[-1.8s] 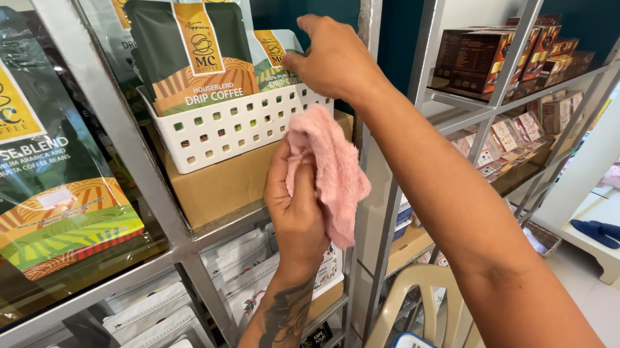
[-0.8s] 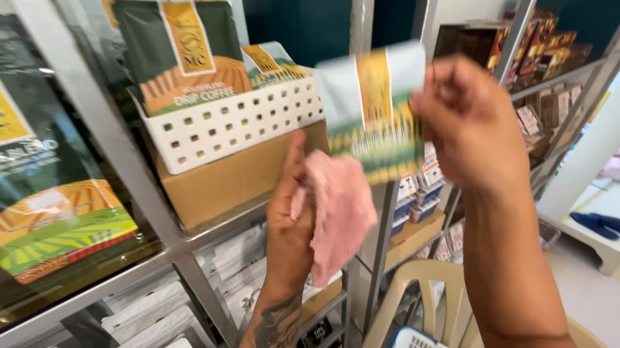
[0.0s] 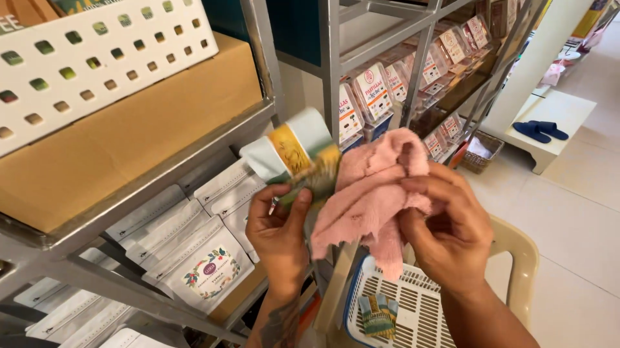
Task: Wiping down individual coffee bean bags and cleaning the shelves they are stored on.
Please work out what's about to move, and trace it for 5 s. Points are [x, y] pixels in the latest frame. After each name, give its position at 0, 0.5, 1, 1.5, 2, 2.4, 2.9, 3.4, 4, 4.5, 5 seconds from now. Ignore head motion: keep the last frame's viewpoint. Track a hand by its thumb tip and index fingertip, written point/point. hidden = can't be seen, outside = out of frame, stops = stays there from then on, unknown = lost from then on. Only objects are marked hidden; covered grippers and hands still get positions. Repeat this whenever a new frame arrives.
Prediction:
pink cloth: [373, 198] [363, 214] [311, 244] [326, 229] [353, 231] [342, 240] [339, 265] [404, 344] outside outside [376, 330]
light blue drip coffee sachet: [294, 159] [318, 204] [361, 181] [305, 188] [327, 224] [313, 241] [342, 275] [364, 301] outside outside hidden
left hand: [305, 198]/[289, 189] [333, 238]/[321, 204] [322, 286]/[307, 253] [292, 231]/[297, 215] [316, 236]/[329, 214] [304, 242]/[330, 217] [320, 221]/[362, 214] [340, 242]/[361, 257] outside/[357, 336] outside/[348, 346] [369, 315]/[373, 315]
right hand: [402, 217]/[401, 188] [377, 238]/[344, 184] [319, 262]/[306, 229] [324, 244]/[319, 221] [351, 237]/[340, 217] [342, 238]/[340, 202] [334, 281]/[323, 269] [379, 309]/[379, 294] outside outside [375, 329]/[376, 311]

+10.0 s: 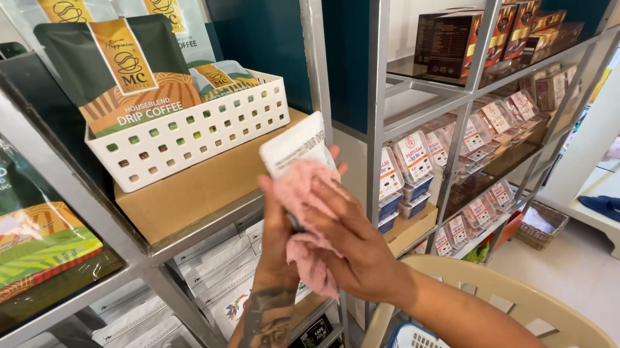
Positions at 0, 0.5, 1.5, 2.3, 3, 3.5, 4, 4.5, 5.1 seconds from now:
pink cloth: [308, 217] [325, 181] [322, 233] [332, 205] [371, 219] [425, 299] outside outside outside
light blue drip coffee sachet: [298, 164] [293, 194] [300, 185] [314, 220] [325, 205] [377, 271] outside outside outside
left hand: [264, 184]/[318, 154] [257, 189]/[321, 172] [284, 197]/[316, 160] [331, 241]/[341, 233] [293, 201]/[310, 195] [360, 263]/[372, 261] outside outside outside
right hand: [321, 234]/[310, 199] [322, 199]/[306, 177] [328, 255]/[315, 237] [353, 225]/[331, 194] [353, 244]/[353, 221] [414, 272]/[413, 242] outside outside outside

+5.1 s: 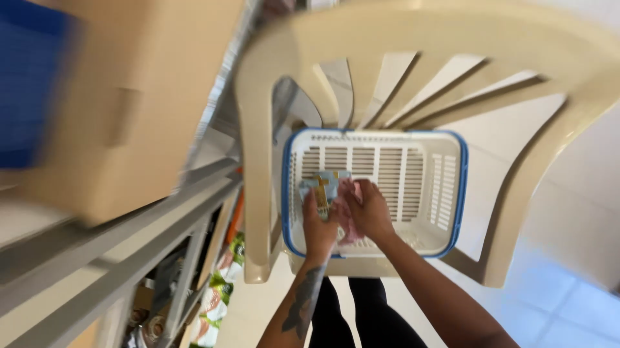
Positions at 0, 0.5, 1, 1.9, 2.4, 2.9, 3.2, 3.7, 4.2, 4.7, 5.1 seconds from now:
pink cloth: [349, 211] [330, 211] hidden hidden hidden hidden hidden hidden hidden hidden hidden
light blue drip coffee sachet: [326, 191] [347, 293] stops
left hand: [338, 207]/[315, 189] [311, 221]/[306, 173] unknown
right hand: [345, 194]/[353, 186] [317, 227]/[316, 182] unknown

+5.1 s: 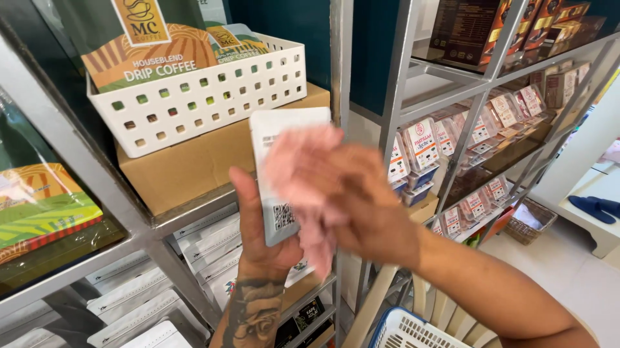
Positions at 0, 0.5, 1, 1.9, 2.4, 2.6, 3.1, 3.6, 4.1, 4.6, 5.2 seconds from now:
pink cloth: [305, 184] [331, 201] [464, 274] outside outside outside outside [383, 316] [280, 275] [221, 196] [206, 154]
light blue drip coffee sachet: [281, 174] [305, 152] [408, 238] outside outside outside outside stops
light blue drip coffee sachet: [232, 43] [232, 43] [232, 43] [232, 43] [232, 43] [232, 43] [232, 43] [232, 43] [232, 43] [232, 43] [175, 157]
left hand: [234, 169]/[312, 140] [301, 181]/[342, 140] [405, 241]/[395, 219] outside outside outside outside [369, 325]/[370, 296] [233, 318]/[196, 267] [201, 258]/[180, 230] [186, 268]/[164, 232]
right hand: [316, 199]/[299, 175] [332, 201]/[334, 154] [460, 261]/[461, 239] outside outside outside outside [376, 329]/[382, 299] [284, 267]/[267, 231] [169, 155]/[154, 112] [164, 156]/[157, 131]

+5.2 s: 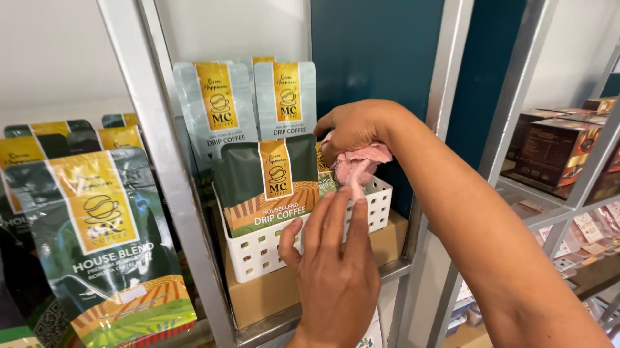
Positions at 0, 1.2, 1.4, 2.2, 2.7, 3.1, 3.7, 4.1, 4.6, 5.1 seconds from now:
pink cloth: [358, 166] [396, 319] [421, 300] outside outside outside outside outside outside outside
light blue drip coffee sachet: [325, 169] [435, 278] [393, 326] [420, 316] [416, 336] [394, 345] outside outside outside [424, 347]
left hand: [362, 238]/[364, 202] outside/[409, 337] outside/[396, 321] [416, 331]/[381, 283] [369, 341]/outside outside/[422, 330] outside/[425, 340] outside outside [381, 338]/[403, 326]
right hand: [334, 162]/[322, 146] outside/[407, 313] [424, 338]/[413, 307] outside/[460, 323] outside outside/[415, 334] outside outside/[467, 341] outside outside

